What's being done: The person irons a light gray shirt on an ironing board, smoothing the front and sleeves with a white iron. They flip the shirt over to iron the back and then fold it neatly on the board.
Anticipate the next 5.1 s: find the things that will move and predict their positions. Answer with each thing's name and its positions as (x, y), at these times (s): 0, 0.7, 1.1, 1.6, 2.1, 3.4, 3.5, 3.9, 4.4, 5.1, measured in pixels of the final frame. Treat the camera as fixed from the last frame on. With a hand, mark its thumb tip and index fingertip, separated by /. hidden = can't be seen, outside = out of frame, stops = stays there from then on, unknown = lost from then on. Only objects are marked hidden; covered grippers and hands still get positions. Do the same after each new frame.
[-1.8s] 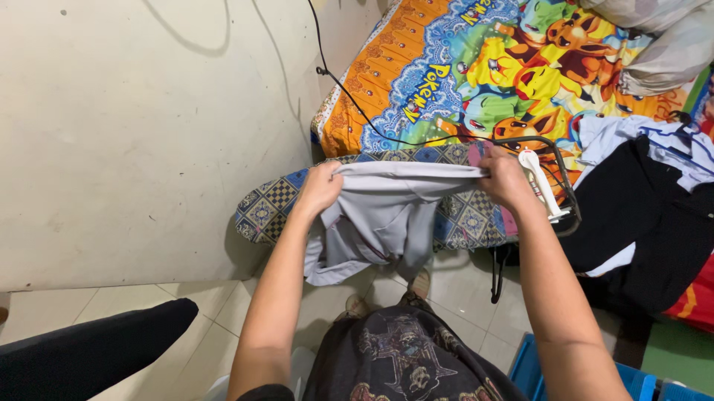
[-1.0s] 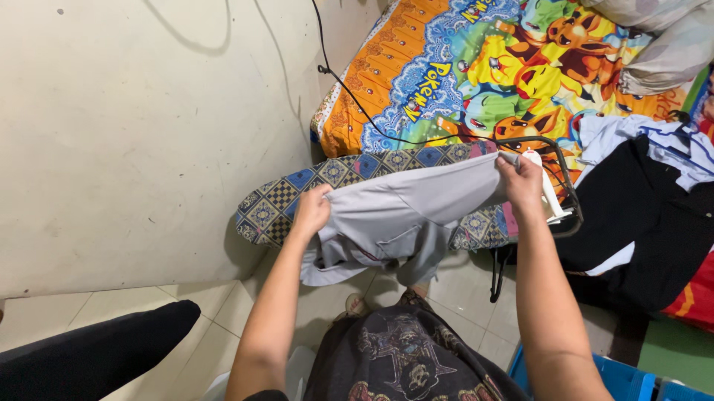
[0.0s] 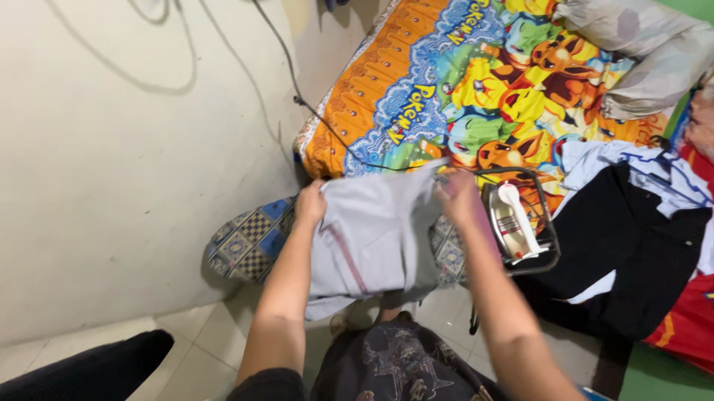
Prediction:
white iron: (513, 223) (513, 223) (513, 223) (513, 223) (525, 235) (349, 236) (350, 238) (370, 264) (363, 251) (368, 256)
left hand: (322, 191)/(324, 184) (371, 240)/(373, 222) (361, 239)/(360, 211) (411, 253)/(395, 224) (411, 248)/(396, 220) (313, 242)/(317, 217) (310, 240)/(317, 217) (306, 236)/(316, 218) (312, 240)/(316, 218) (309, 219)/(313, 215)
right hand: (436, 188)/(448, 176) (435, 240)/(432, 237) (430, 257)/(420, 249) (496, 233)/(505, 216) (510, 227)/(519, 217) (349, 222)/(359, 215) (351, 224)/(360, 217) (373, 250)/(381, 247) (365, 239)/(372, 235) (374, 247)/(380, 245)

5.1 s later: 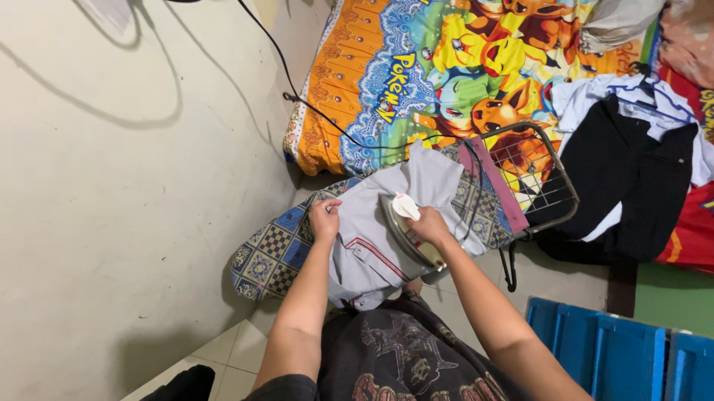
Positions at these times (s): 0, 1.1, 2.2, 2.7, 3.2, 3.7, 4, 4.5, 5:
light gray shirt: (388, 223) (388, 223) (388, 223) (388, 223) (388, 223) (388, 223) (388, 223) (395, 229) (420, 233)
white iron: (412, 232) (390, 220) (397, 234) (381, 226) (446, 262) (418, 240) (400, 224) (421, 234) (515, 197)
left hand: (335, 208)/(338, 204) (329, 215)/(336, 202) (330, 211)/(335, 201) (343, 212)/(341, 193) (393, 229)/(391, 204) (359, 230)/(364, 207) (337, 238)/(319, 221) (348, 221)/(342, 217) (454, 189)/(450, 184)
right hand: (407, 221)/(411, 218) (382, 214)/(394, 211) (390, 224)/(393, 224) (375, 218)/(380, 216) (439, 254)/(444, 254) (414, 231)/(418, 229) (396, 217)/(400, 216) (412, 227)/(416, 222) (500, 187)/(507, 186)

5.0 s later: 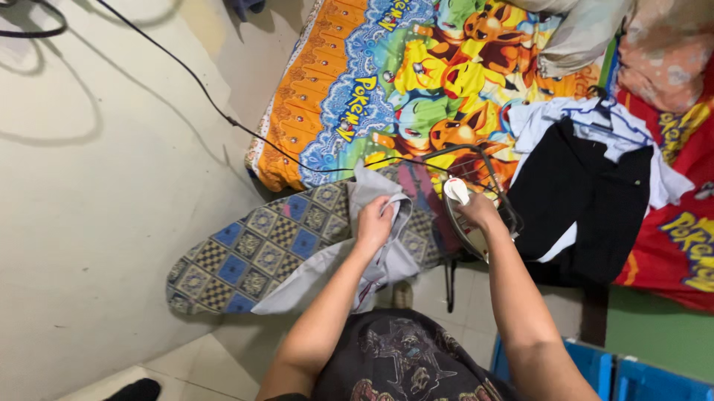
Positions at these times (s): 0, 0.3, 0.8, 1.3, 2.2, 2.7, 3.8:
light gray shirt: (363, 247) (380, 239) (389, 232) (386, 255) (375, 324) (411, 327) (368, 317)
white iron: (469, 217) (470, 204) (466, 197) (466, 204) stops
black clothes hanger: (450, 286) (450, 286) (450, 286) (450, 286) (450, 286) (447, 280) (428, 287)
left hand: (392, 205)/(390, 200) (410, 206)/(409, 200) (406, 206)/(403, 200) (371, 253)/(381, 246) (359, 315)/(359, 295) (400, 307)/(401, 299) (375, 285)/(374, 264)
right hand: (454, 207)/(463, 206) (459, 192)/(466, 191) (449, 190)/(463, 162) (404, 221)/(394, 212) (405, 286)/(403, 286) (437, 257)/(443, 239) (445, 271)/(430, 268)

